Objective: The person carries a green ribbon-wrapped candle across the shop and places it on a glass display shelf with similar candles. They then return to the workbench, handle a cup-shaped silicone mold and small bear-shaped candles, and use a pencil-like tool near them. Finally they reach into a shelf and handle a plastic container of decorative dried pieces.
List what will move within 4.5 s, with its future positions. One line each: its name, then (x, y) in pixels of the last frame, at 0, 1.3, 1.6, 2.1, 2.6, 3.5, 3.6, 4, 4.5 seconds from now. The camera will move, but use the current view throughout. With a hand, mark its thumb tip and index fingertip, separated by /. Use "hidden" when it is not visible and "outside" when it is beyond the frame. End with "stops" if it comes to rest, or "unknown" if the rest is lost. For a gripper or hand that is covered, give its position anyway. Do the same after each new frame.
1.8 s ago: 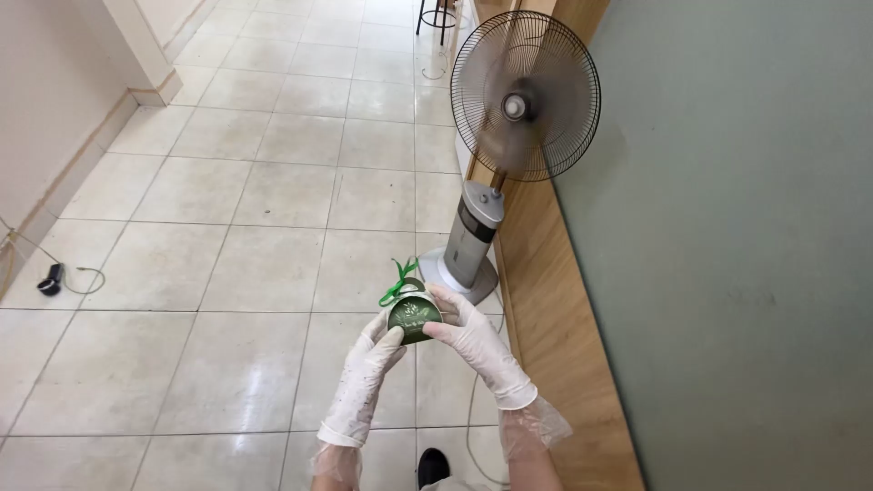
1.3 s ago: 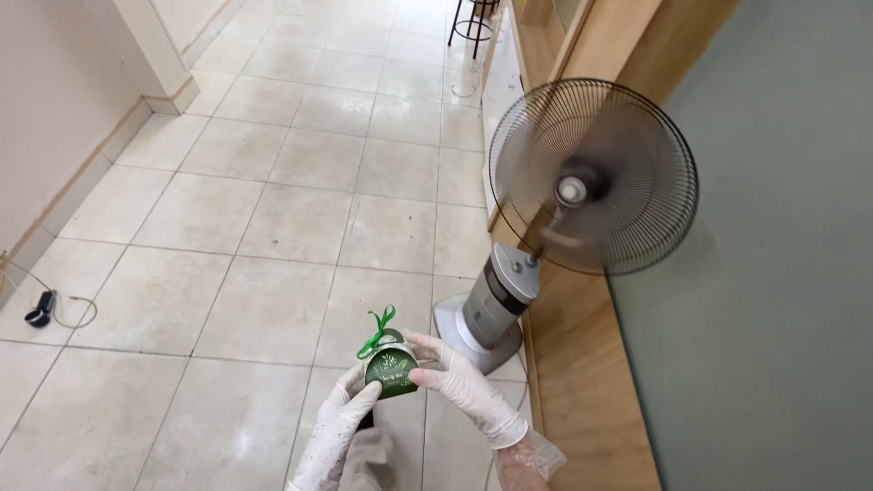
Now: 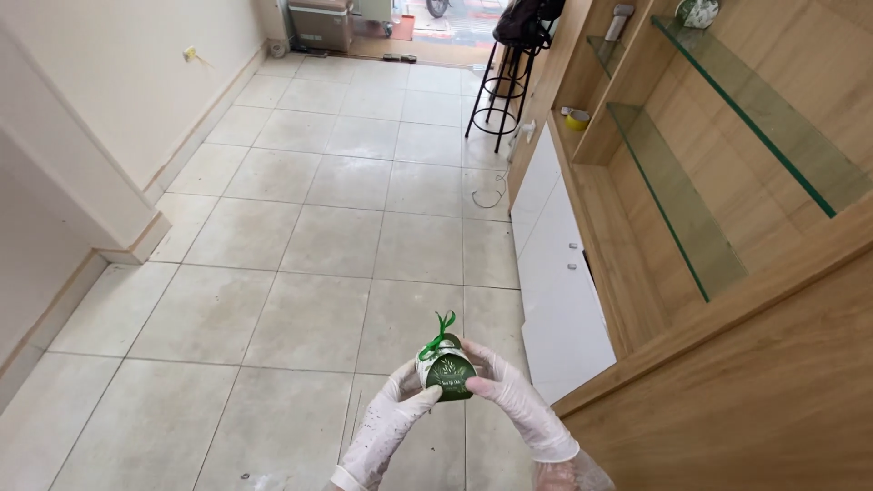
green and white gift box with ribbon: (446, 370) (546, 230) (586, 193) (684, 192) (711, 194) (718, 202) (712, 189) stops
left hand: (434, 390)/(423, 361) (534, 237)/(535, 224) (574, 194)/(586, 183) (651, 188)/(658, 162) (686, 207)/(696, 192) (692, 214)/(702, 199) (685, 205)/(695, 188) (597, 175)/(602, 165) (518, 197)/(515, 190)
right hand: (471, 381)/(462, 344) (554, 233)/(561, 223) (581, 204)/(607, 191) (673, 200)/(720, 196) (703, 209)/(740, 205) (706, 217)/(749, 215) (709, 206)/(750, 200) (666, 232)/(677, 226) (627, 228)/(631, 225)

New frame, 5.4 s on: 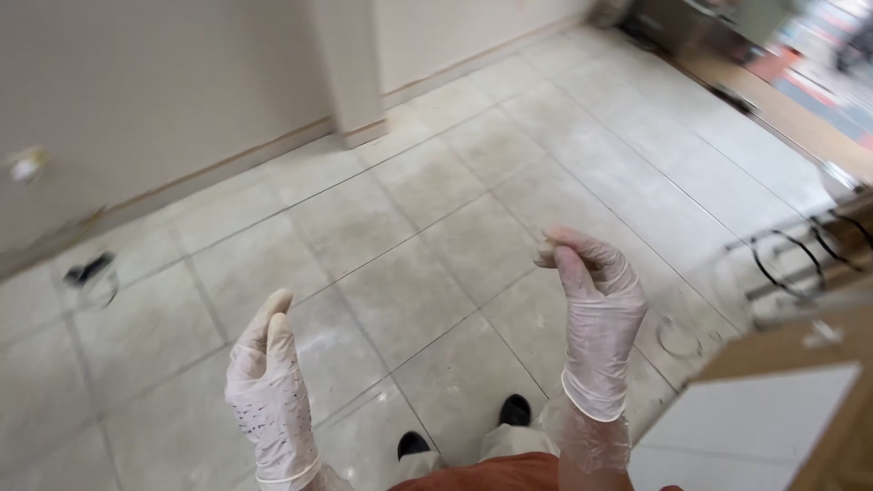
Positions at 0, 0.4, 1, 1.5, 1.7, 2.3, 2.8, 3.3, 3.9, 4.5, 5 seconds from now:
left hand: (280, 320)/(276, 300) outside unknown
right hand: (561, 250)/(564, 235) (255, 277)/(248, 263) outside unknown

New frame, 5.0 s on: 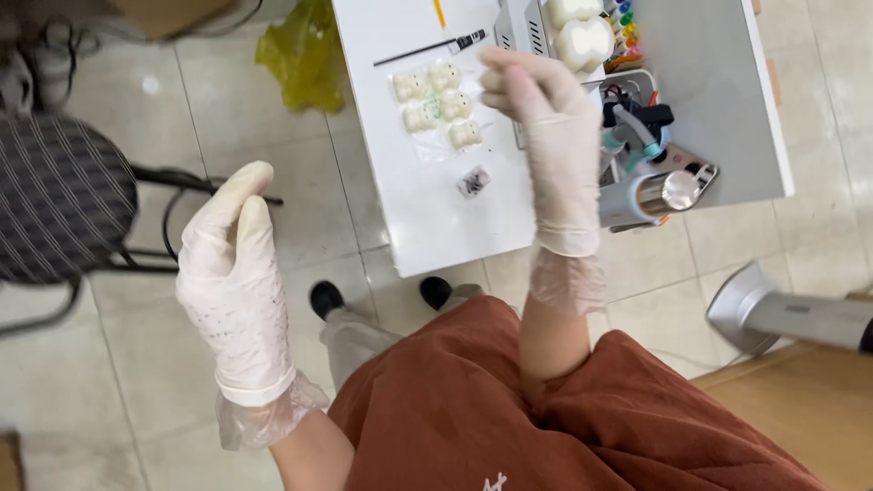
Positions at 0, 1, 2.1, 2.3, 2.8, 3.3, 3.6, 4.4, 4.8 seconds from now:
green and white gift box with ribbon: outside outside outside outside outside outside outside outside (665, 164)
left hand: (261, 203)/(252, 176) outside outside outside outside outside outside outside (643, 132)/(666, 187)
right hand: (512, 67)/(495, 54) outside outside outside outside outside outside outside (682, 171)/(867, 203)

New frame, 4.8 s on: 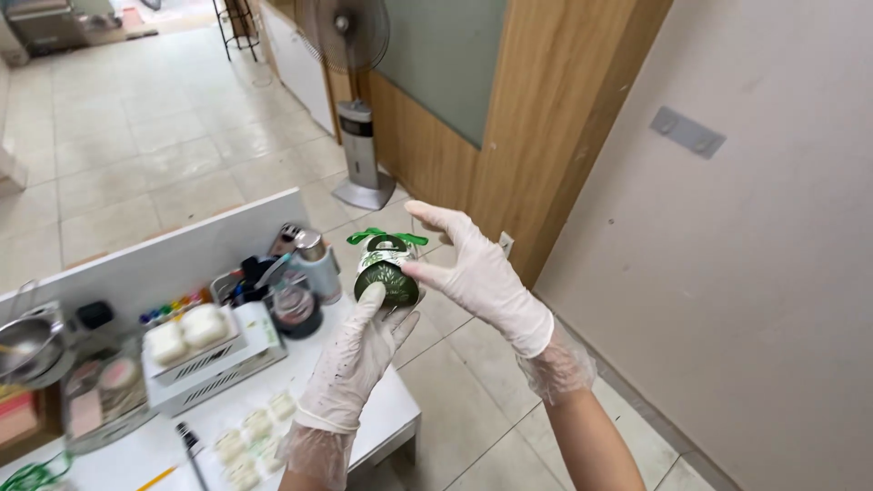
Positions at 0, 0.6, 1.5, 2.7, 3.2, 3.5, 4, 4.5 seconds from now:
green and white gift box with ribbon: (386, 274) (505, 177) (455, 93) (276, 94) (187, 54) (176, 58) (182, 35) (200, 21)
left hand: (371, 289)/(390, 270) (497, 182)/(509, 177) (454, 88)/(454, 88) unknown
right hand: (408, 270)/(413, 207) (524, 189)/(526, 142) (473, 102)/(457, 67) (286, 90)/(272, 78) (199, 52)/(181, 36) (184, 58)/(172, 40) (179, 32)/(190, 26) (198, 17)/(206, 10)

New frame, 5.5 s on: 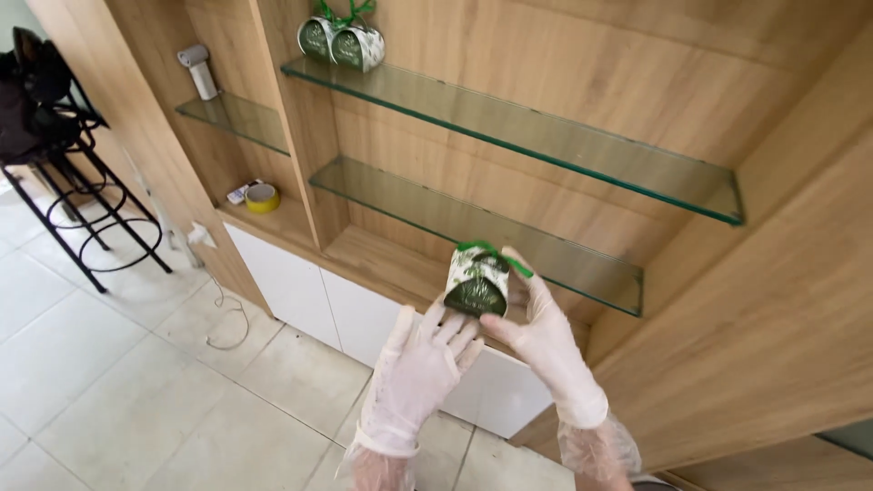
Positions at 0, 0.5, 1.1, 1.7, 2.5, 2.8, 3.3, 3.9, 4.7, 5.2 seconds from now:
green and white gift box with ribbon: (477, 284) (433, 113) (441, 123) (425, 113) hidden hidden hidden hidden hidden hidden
left hand: (403, 309)/(454, 293) (371, 137)/(421, 139) (390, 126)/(424, 131) (375, 117)/(410, 118) (492, 237)/(501, 233) (553, 268)/(569, 262) (707, 388)/(716, 406) outside outside outside
right hand: (483, 322)/(507, 251) (431, 135)/(468, 104) (438, 139)/(476, 109) (419, 132)/(459, 100) (504, 274)/(541, 242) unknown

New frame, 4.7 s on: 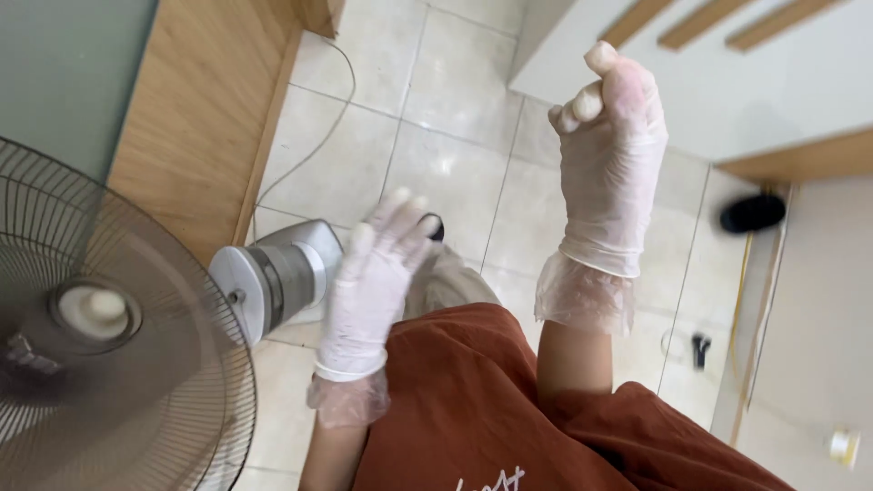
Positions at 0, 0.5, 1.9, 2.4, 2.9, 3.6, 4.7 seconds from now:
left hand: (362, 230)/(402, 194) (238, 81)/(274, 46) outside outside outside outside outside
right hand: (628, 75)/(604, 67) outside outside outside outside outside outside

